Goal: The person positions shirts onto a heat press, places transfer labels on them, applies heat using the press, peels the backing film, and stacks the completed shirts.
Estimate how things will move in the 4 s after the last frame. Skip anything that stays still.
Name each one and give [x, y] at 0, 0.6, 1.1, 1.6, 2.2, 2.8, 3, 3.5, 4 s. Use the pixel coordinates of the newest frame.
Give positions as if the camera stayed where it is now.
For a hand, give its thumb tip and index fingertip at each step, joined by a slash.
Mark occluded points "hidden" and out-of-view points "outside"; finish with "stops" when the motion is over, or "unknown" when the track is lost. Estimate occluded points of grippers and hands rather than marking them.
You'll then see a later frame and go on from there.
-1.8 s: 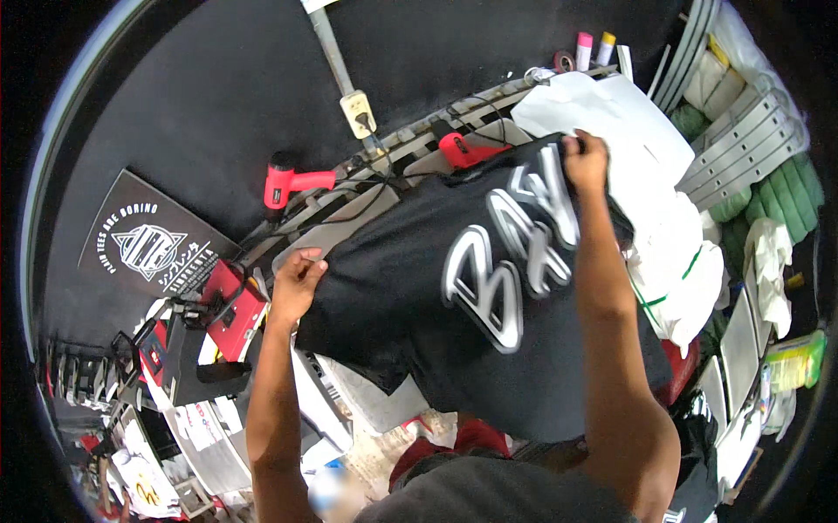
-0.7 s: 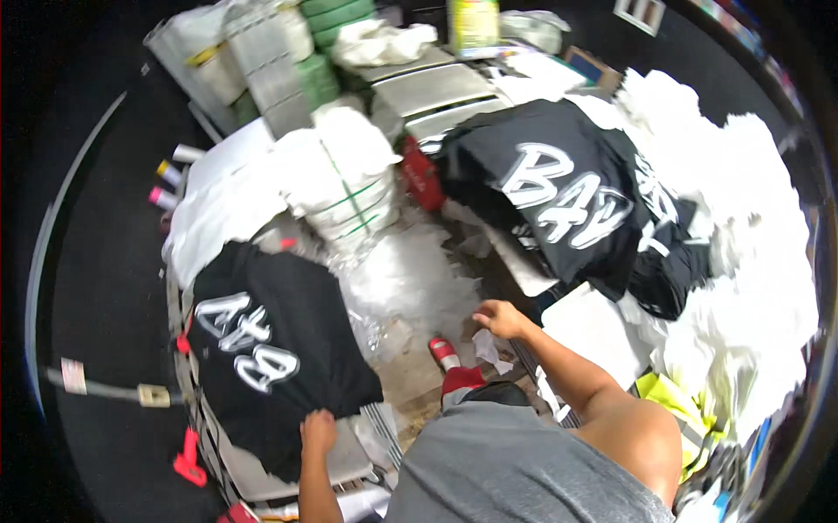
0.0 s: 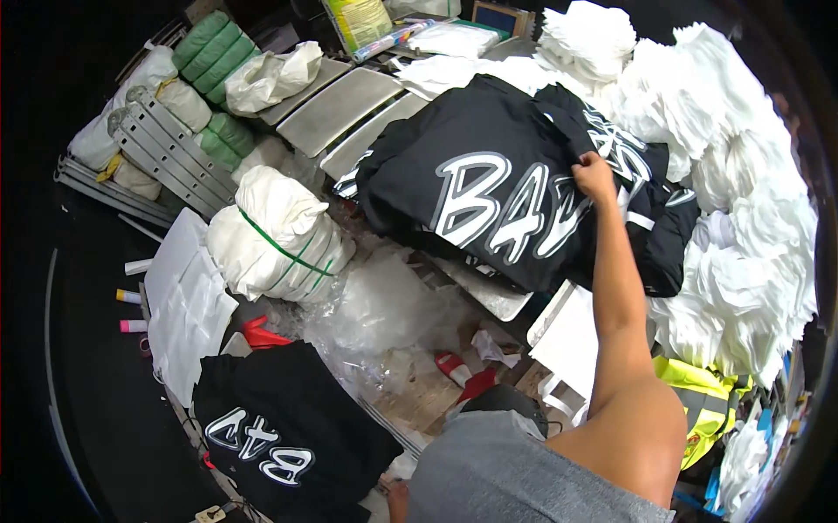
black T-shirt with white BAD print: [491, 190] [450, 431] [424, 455] [441, 481] [513, 513] outside outside outside outside
left hand: [407, 481]/[406, 479] [443, 484]/[434, 472] [441, 518]/[438, 519] outside/[504, 521] outside outside outside outside outside
right hand: [571, 166]/[574, 162] [497, 441]/[489, 436] [411, 432]/[399, 425] [387, 443]/[370, 434] [480, 473]/[474, 477] [458, 513]/[453, 519] [443, 522]/outside outside outside

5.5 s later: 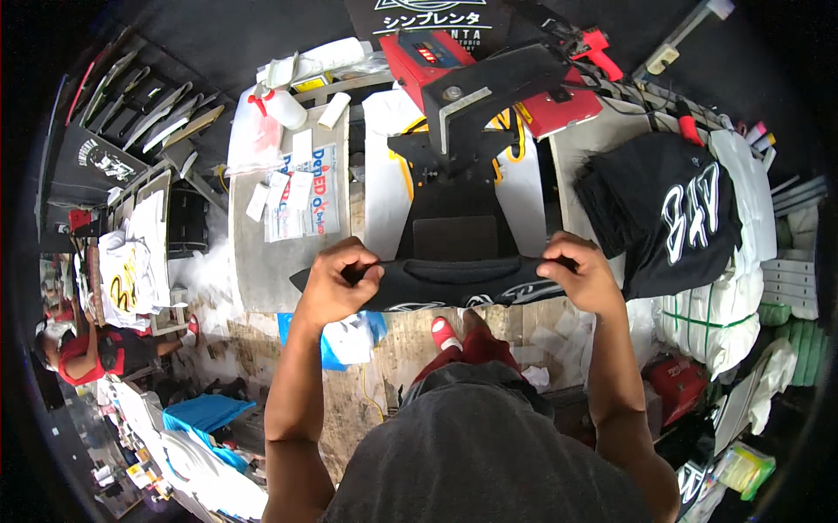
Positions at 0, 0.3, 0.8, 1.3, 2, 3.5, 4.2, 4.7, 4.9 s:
black T-shirt with white BAD print: [456, 285] [453, 264] [452, 270] [450, 263] [457, 265] [453, 272] stops
small translucent transfer label: [299, 191] [299, 191] [299, 191] [299, 191] [299, 191] [299, 191] [297, 187] [417, 284] [456, 259]
left hand: [378, 261]/[373, 261] [399, 210]/[396, 210] [405, 236]/[409, 224] [413, 299]/[424, 282] [440, 259]/[431, 223] [310, 184]/[304, 173] [288, 174]/[288, 169] [402, 254]/[399, 250] [449, 241]/[450, 233]
right hand: [537, 259]/[545, 252] [505, 207]/[510, 205] [508, 230]/[503, 214] [492, 292]/[485, 279] [481, 249]/[479, 229] [464, 227]/[470, 220] [462, 224]/[470, 218] [500, 196]/[502, 193] [504, 228]/[509, 216]

